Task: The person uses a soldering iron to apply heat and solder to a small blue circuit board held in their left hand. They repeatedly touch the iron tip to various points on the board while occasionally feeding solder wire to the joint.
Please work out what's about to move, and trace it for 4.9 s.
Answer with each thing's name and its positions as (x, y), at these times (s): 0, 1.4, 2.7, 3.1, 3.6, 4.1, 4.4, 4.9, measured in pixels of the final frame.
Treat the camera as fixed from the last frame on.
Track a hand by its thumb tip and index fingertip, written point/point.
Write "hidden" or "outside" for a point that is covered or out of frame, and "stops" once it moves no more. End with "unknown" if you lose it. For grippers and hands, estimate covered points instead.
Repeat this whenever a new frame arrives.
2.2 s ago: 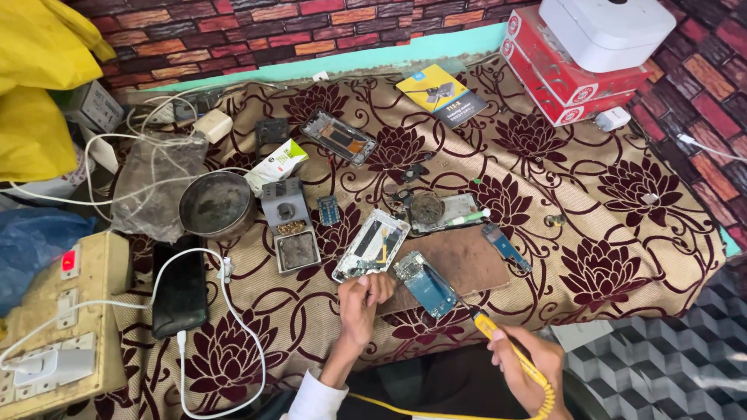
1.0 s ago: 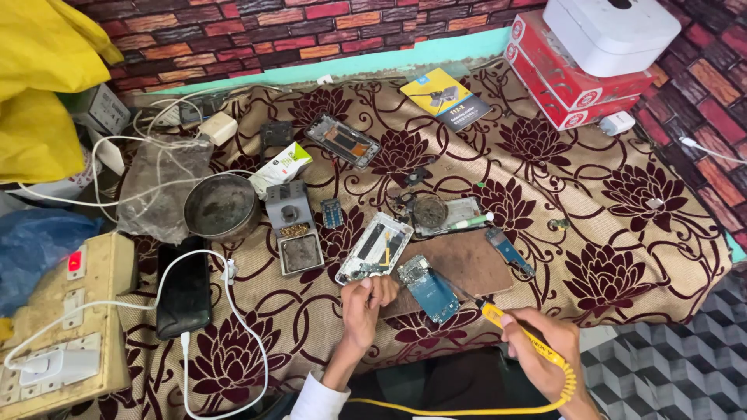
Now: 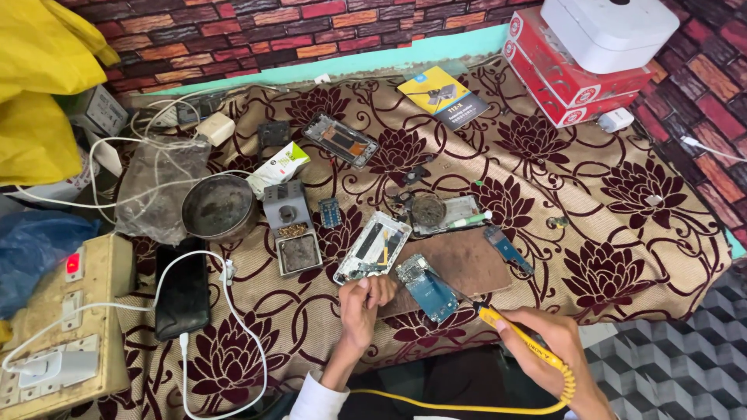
yellow soldering iron: (490, 317) (493, 315) (510, 310) (490, 323) (520, 306) (487, 324) (486, 315) (491, 321)
right hand: (501, 325)/(498, 315) (508, 324)/(505, 317) (527, 325)/(525, 310) (503, 333)/(507, 318) (533, 316)/(532, 302) (498, 334)/(498, 321) (496, 333)/(500, 314) (502, 334)/(505, 320)

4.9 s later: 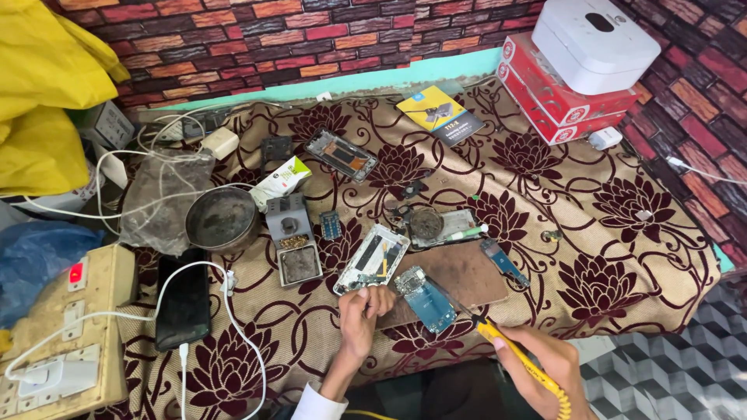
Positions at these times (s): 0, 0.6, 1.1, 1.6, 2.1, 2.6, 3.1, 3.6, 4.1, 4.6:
yellow soldering iron: (489, 331) (480, 330) (468, 323) (483, 331) (482, 328) (483, 320) (483, 323) (486, 317) (477, 319) (464, 331)
right hand: (501, 345)/(503, 330) (489, 341)/(490, 326) (476, 337)/(474, 322) (492, 338)/(491, 330) (490, 338)/(488, 330) (495, 324)/(491, 324) (493, 332)/(491, 325) (499, 323)/(495, 326) (488, 327)/(485, 320) (470, 345)/(465, 330)

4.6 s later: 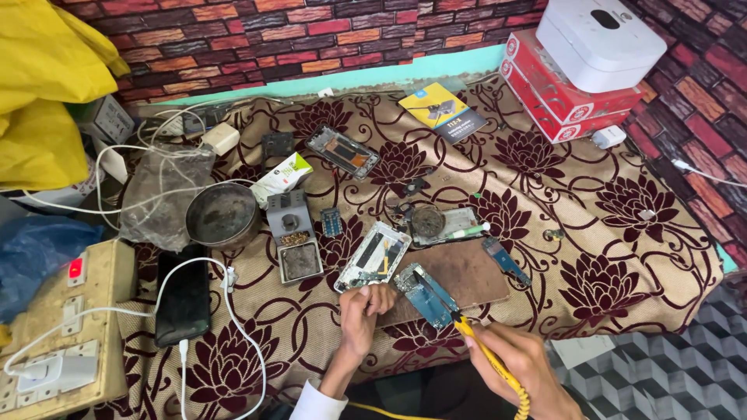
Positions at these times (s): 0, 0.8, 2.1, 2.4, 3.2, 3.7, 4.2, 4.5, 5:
yellow soldering iron: (466, 330) (457, 342) (462, 324) (468, 332) (488, 323) (485, 323) (493, 319) stops
right hand: (472, 344)/(467, 329) (464, 368)/(464, 358) (467, 334)/(469, 327) (477, 348)/(472, 337) (501, 326)/(498, 339) (492, 336)/(490, 323) (507, 325)/(503, 327) (506, 327)/(503, 325) (499, 331)/(501, 317)

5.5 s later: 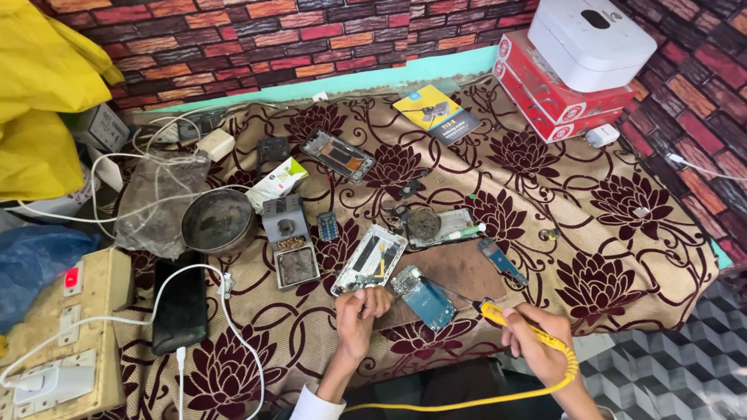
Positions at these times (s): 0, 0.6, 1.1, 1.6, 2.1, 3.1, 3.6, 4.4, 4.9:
yellow soldering iron: (494, 313) (495, 315) (491, 315) (486, 321) (487, 322) (475, 322) (475, 337) (492, 344) (487, 342)
right hand: (508, 315)/(504, 330) (510, 323)/(504, 319) (505, 324)/(500, 321) (496, 333)/(493, 320) (500, 329)/(497, 318) (484, 331)/(481, 317) (482, 353)/(484, 335) (504, 352)/(504, 338) (500, 352)/(496, 344)

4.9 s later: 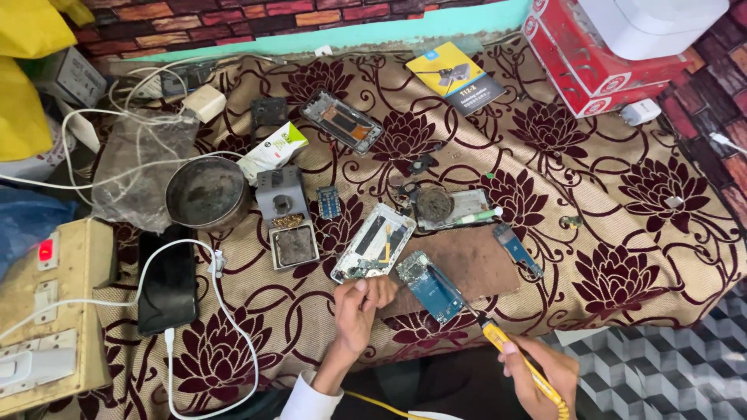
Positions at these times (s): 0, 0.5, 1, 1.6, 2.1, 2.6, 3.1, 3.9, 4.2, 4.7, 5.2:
yellow soldering iron: (496, 335) (491, 337) (488, 346) (491, 338) (484, 351) (500, 312) (513, 300) (510, 276) (502, 274) (508, 282) (505, 281)
right hand: (509, 346)/(505, 337) (498, 357)/(501, 337) (499, 357)/(504, 341) (504, 351)/(499, 343) (497, 364)/(498, 348) (515, 318)/(512, 332) (527, 304)/(520, 313) (522, 276)/(521, 292) (513, 279)/(510, 289) (522, 284)/(515, 292) (518, 284)/(515, 299)

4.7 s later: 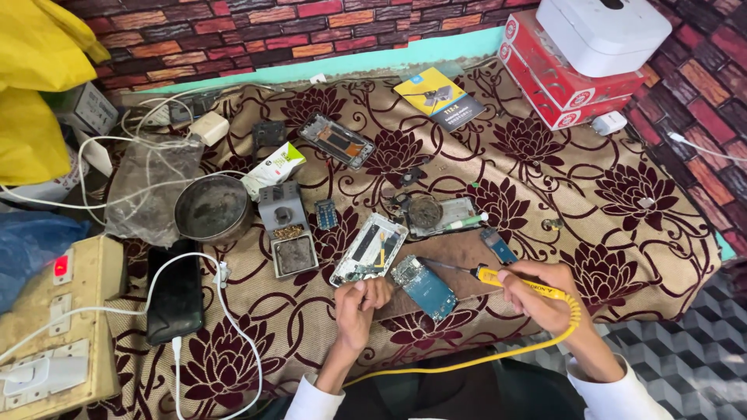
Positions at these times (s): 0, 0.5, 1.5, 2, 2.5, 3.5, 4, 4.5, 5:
right hand: (504, 278)/(498, 287) (500, 277)/(498, 292) (509, 285)/(508, 301) (505, 286)/(505, 300) (506, 289)/(504, 297) (501, 282)/(500, 293) (499, 290)/(493, 285) (494, 289)/(487, 284) (500, 295)/(494, 288)

